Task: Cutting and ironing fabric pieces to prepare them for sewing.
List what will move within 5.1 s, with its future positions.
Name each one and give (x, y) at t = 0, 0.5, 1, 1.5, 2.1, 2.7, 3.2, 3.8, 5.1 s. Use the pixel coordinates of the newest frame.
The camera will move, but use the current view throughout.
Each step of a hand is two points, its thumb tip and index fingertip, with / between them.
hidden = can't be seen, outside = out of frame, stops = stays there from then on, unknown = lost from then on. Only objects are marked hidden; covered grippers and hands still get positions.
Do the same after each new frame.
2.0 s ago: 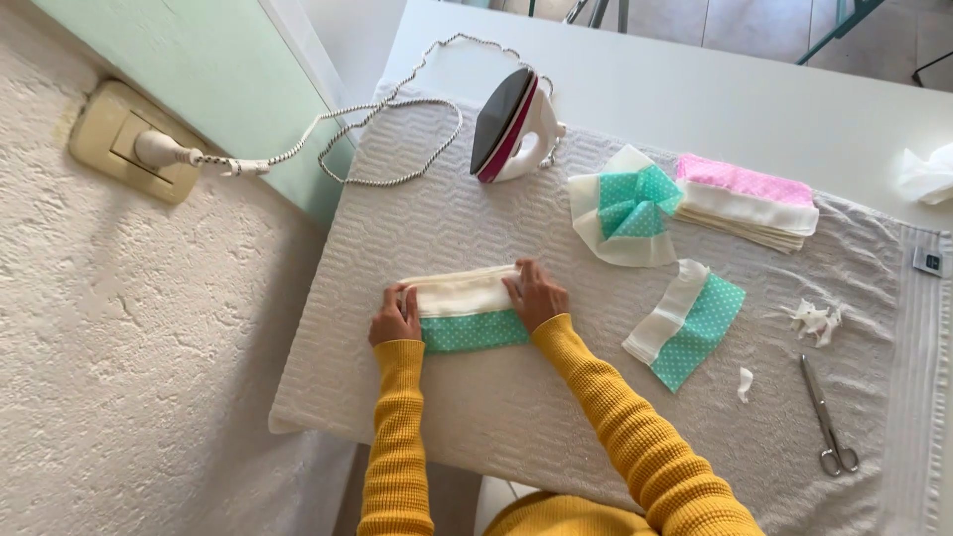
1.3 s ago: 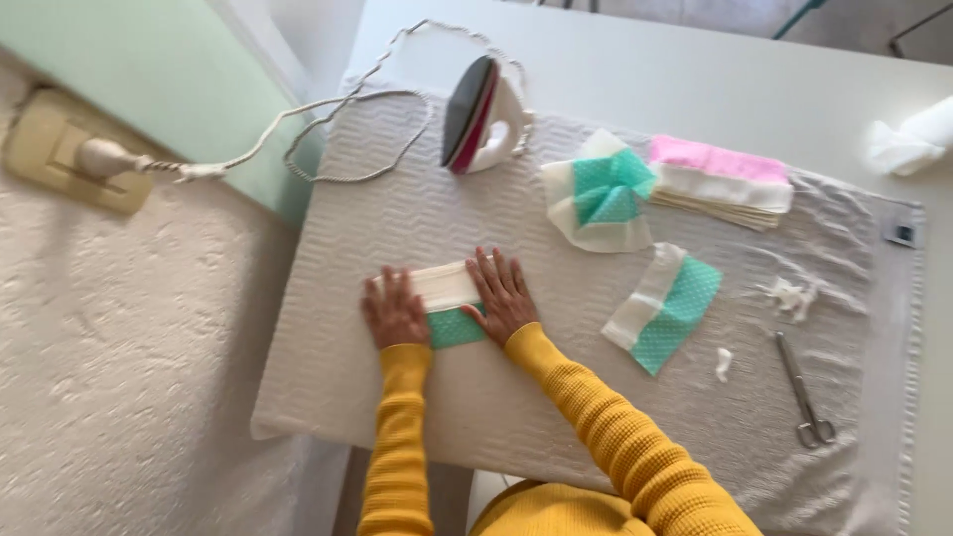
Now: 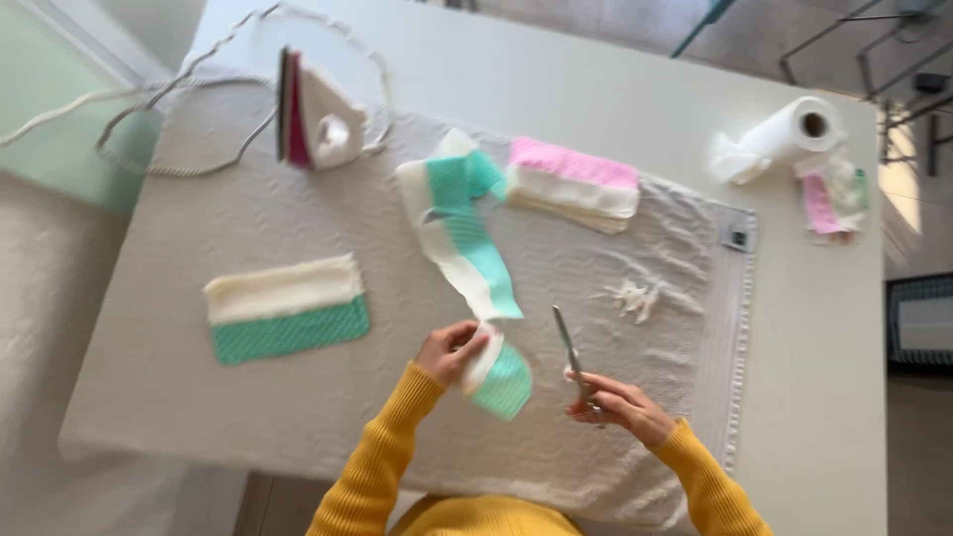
metal scissors: (576, 372) (443, 419) (422, 395) (536, 354) (561, 452) (552, 437) (557, 435) (556, 422) (542, 335)
teal and cream fabric piece: (496, 374) (399, 439) (373, 440) (467, 392) (501, 395) (495, 393) (497, 394) (498, 392) (464, 376)
left hand: (484, 339)/(486, 335) (398, 389)/(401, 388) (376, 391)/(382, 388) (508, 350)/(508, 345) (535, 394)/(533, 369) (533, 396)/(529, 379) (541, 395)/(536, 381) (540, 396)/(536, 382) (395, 383)/(406, 371)
right hand: (593, 396)/(575, 369) (460, 455)/(462, 442) (422, 420)/(436, 409) (507, 379)/(524, 376) (541, 481)/(556, 482) (531, 464)/(548, 458) (532, 460)/(550, 461) (533, 449)/(550, 450) (509, 356)/(529, 351)

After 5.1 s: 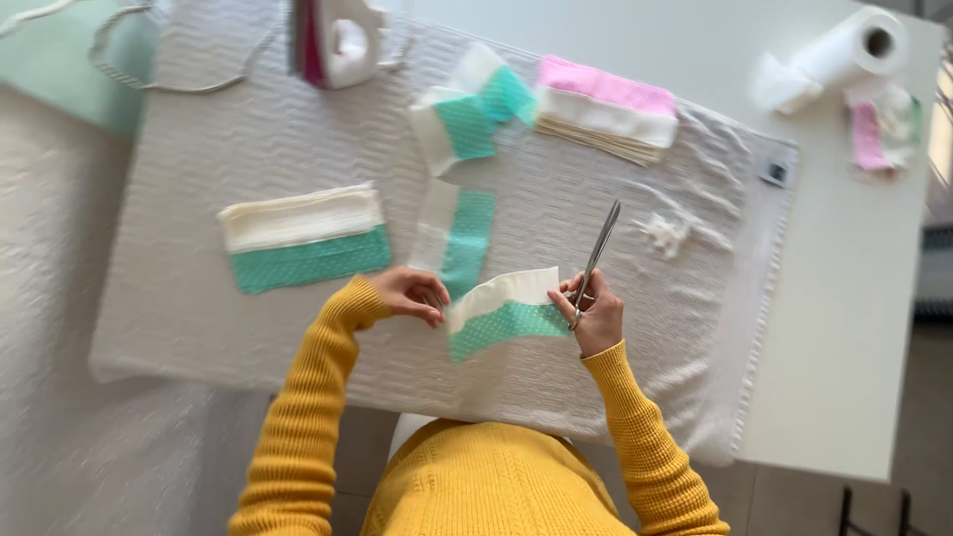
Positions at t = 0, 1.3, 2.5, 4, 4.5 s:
metal scissors: (591, 270) (372, 182) (507, 261) (490, 188) (571, 223)
teal and cream fabric piece: (506, 311) (320, 240) (312, 235) stops
teal and cream fabric piece: (451, 235) (451, 235) (451, 235) (455, 252) (500, 270)
left hand: (436, 318)/(446, 307) (259, 230)/(254, 237) (391, 223)/(358, 169) (449, 197)/(441, 198) (516, 261)/(523, 245)
right hand: (551, 293)/(571, 288) (356, 218)/(378, 206) (494, 281)/(506, 268) (499, 212)/(508, 207) (529, 254)/(546, 243)

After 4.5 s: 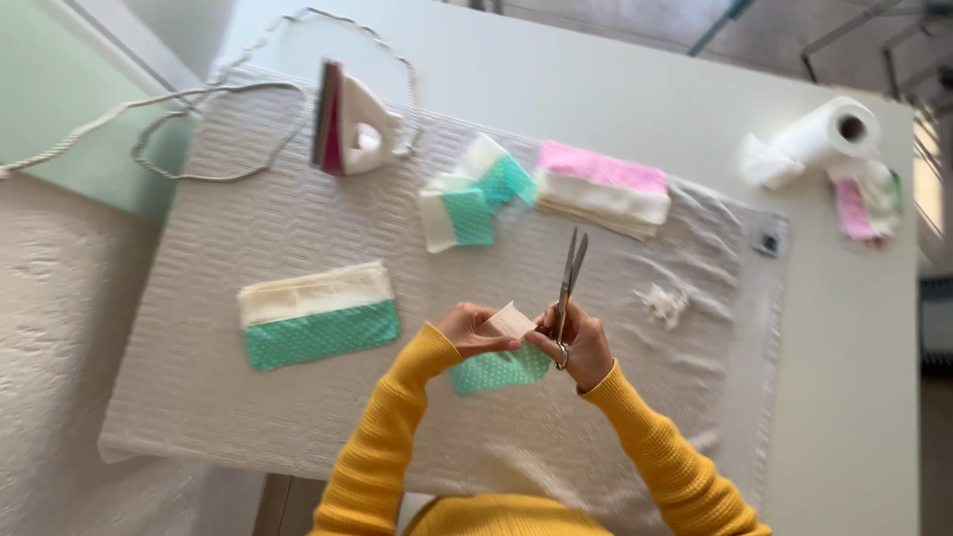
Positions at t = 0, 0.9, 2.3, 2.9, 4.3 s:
metal scissors: (566, 302) (623, 461) (657, 422) (618, 333) (355, 281)
teal and cream fabric piece: (500, 351) (584, 415) (614, 414) (495, 383) (314, 320)
left hand: (516, 345)/(521, 327) (589, 419)/(588, 407) (630, 420)/(618, 403) (435, 409)/(434, 391) (348, 309)/(334, 282)
right hand: (527, 335)/(543, 322) (604, 501)/(605, 459) (627, 463)/(631, 446) (567, 358)/(582, 357) (352, 299)/(355, 288)

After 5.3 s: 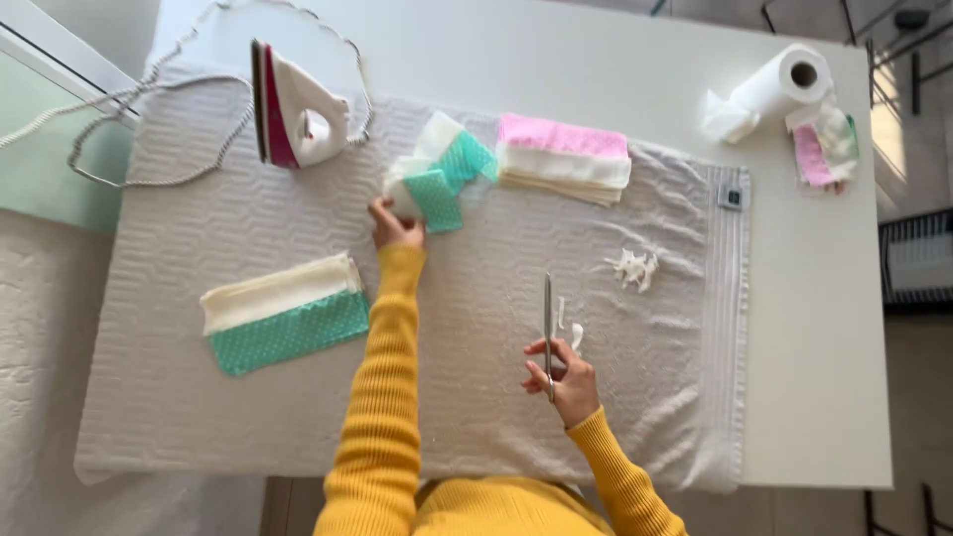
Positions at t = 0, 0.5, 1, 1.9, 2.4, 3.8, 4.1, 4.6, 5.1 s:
metal scissors: (548, 341) (519, 375) (477, 372) (458, 345) (566, 369) (580, 432) (580, 431) (591, 409) (620, 360)
teal and cream fabric piece: (423, 199) (409, 420) (422, 414) (417, 426) (483, 414) (515, 410) (516, 411) (519, 411) (534, 402)
left hand: (421, 216)/(385, 199) (373, 462)/(367, 458) (427, 362)/(409, 349) (428, 370)/(430, 365) (534, 386)/(524, 373) (562, 393)/(556, 383) (564, 395)/(559, 386) (559, 395)/(555, 384) (493, 394)/(494, 386)
right hand: (529, 364)/(535, 348) (520, 414)/(516, 392) (491, 403)/(495, 399) (453, 405)/(448, 367) (535, 399)/(550, 392) (565, 465)/(582, 461) (567, 466)/(583, 460) (573, 435)/(585, 434) (586, 383)/(600, 385)

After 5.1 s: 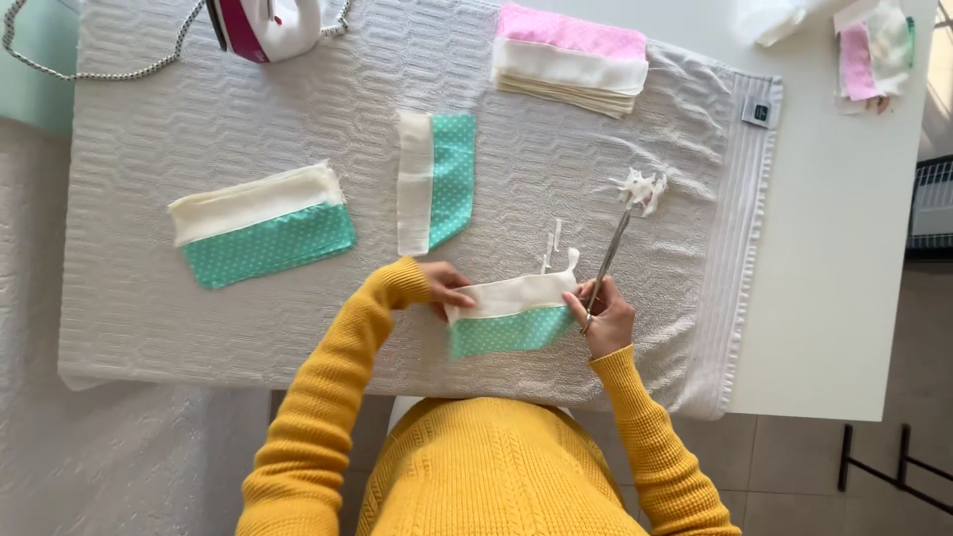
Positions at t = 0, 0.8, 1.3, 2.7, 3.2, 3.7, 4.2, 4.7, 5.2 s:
metal scissors: (605, 272) (551, 255) (247, 168) (593, 222) (528, 225) (462, 230) (470, 234) (533, 335) (525, 331)
teal and cream fabric piece: (512, 313) (475, 305) (259, 234) (253, 229) stops
teal and cream fabric piece: (435, 180) (435, 180) (435, 180) (448, 200) (443, 312) (421, 289) (417, 287) (419, 276) (419, 276)
left hand: (471, 304)/(473, 297) (411, 311)/(418, 304) (173, 247)/(185, 246) (457, 175)/(446, 167) (415, 327)/(420, 295) (363, 268)/(357, 272) (348, 263)/(341, 273) (489, 273)/(478, 231) (474, 291)/(453, 241)
right hand: (566, 295)/(581, 297) (530, 286)/(547, 282) (295, 196)/(308, 184) (541, 261)/(570, 245) (494, 256)/(519, 252) (465, 256)/(474, 251) (465, 251)/(467, 247) (523, 370)/(530, 371) (511, 359)/(523, 359)

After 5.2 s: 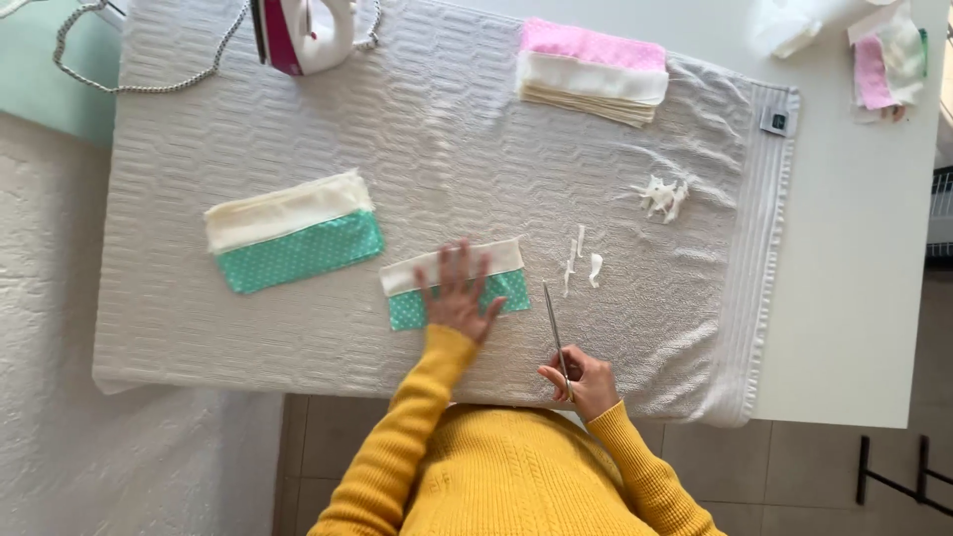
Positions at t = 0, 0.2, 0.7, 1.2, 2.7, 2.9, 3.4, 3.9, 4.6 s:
metal scissors: (557, 342) (559, 331) (537, 308) (531, 292) (665, 306) stops
teal and cream fabric piece: (454, 284) (454, 284) (454, 284) (454, 284) (454, 284) (454, 284) (454, 284) (462, 285) (281, 239)
small white fabric trimmings: (596, 270) (596, 270) (596, 270) (596, 270) (577, 245) (657, 192) hidden hidden hidden
left hand: (505, 301)/(485, 252) (421, 304)/(392, 264) (494, 286)/(473, 244) (491, 283)/(469, 240) (569, 281)/(568, 256) (569, 267)/(563, 262) (583, 236)/(599, 216) (440, 285)/(405, 244) (223, 236)/(219, 243)
right hand: (539, 368)/(550, 368) (543, 368)/(565, 349) (523, 330)/(537, 328) (520, 321)/(535, 320) (584, 236)/(585, 230) (656, 194)/(658, 185) (663, 236)/(677, 219) (488, 255)/(501, 251) (329, 202)/(341, 197)

